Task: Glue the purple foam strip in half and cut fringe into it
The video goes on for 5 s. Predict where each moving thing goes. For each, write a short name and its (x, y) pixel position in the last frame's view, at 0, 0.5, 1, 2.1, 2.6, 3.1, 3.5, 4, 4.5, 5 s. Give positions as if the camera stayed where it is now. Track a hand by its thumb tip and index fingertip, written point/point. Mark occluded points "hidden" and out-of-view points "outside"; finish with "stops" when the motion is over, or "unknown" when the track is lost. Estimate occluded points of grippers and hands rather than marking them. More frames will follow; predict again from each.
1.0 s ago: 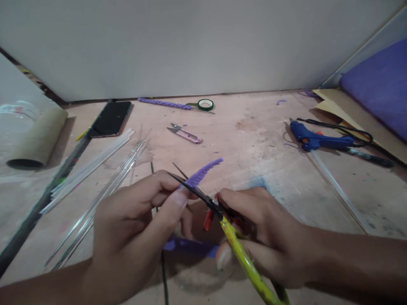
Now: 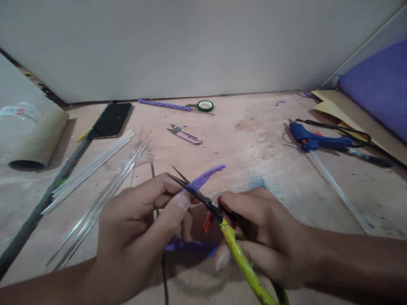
purple foam strip: (192, 186) (185, 182) (190, 188) (182, 181) (188, 184) (191, 187) (190, 187) (189, 186) (192, 193) (190, 191)
yellow-handled scissors: (227, 230) (228, 228) (232, 227) (235, 221) (232, 228) stops
left hand: (190, 190)/(193, 222) (184, 188)/(191, 218) (187, 189)/(191, 226) (187, 185)/(191, 214) (184, 189)/(184, 231) (191, 192)/(181, 227) (191, 194)/(190, 230) (188, 192)/(178, 240) (191, 195)/(185, 247) (193, 193)/(186, 244)
right hand: (201, 265)/(235, 239) (198, 278)/(238, 238) (205, 304)/(230, 248) (206, 265)/(233, 237) (208, 294)/(237, 241) (202, 286)/(243, 240) (201, 271)/(241, 240) (201, 288)/(233, 247) outside/(200, 272) (212, 286)/(218, 272)

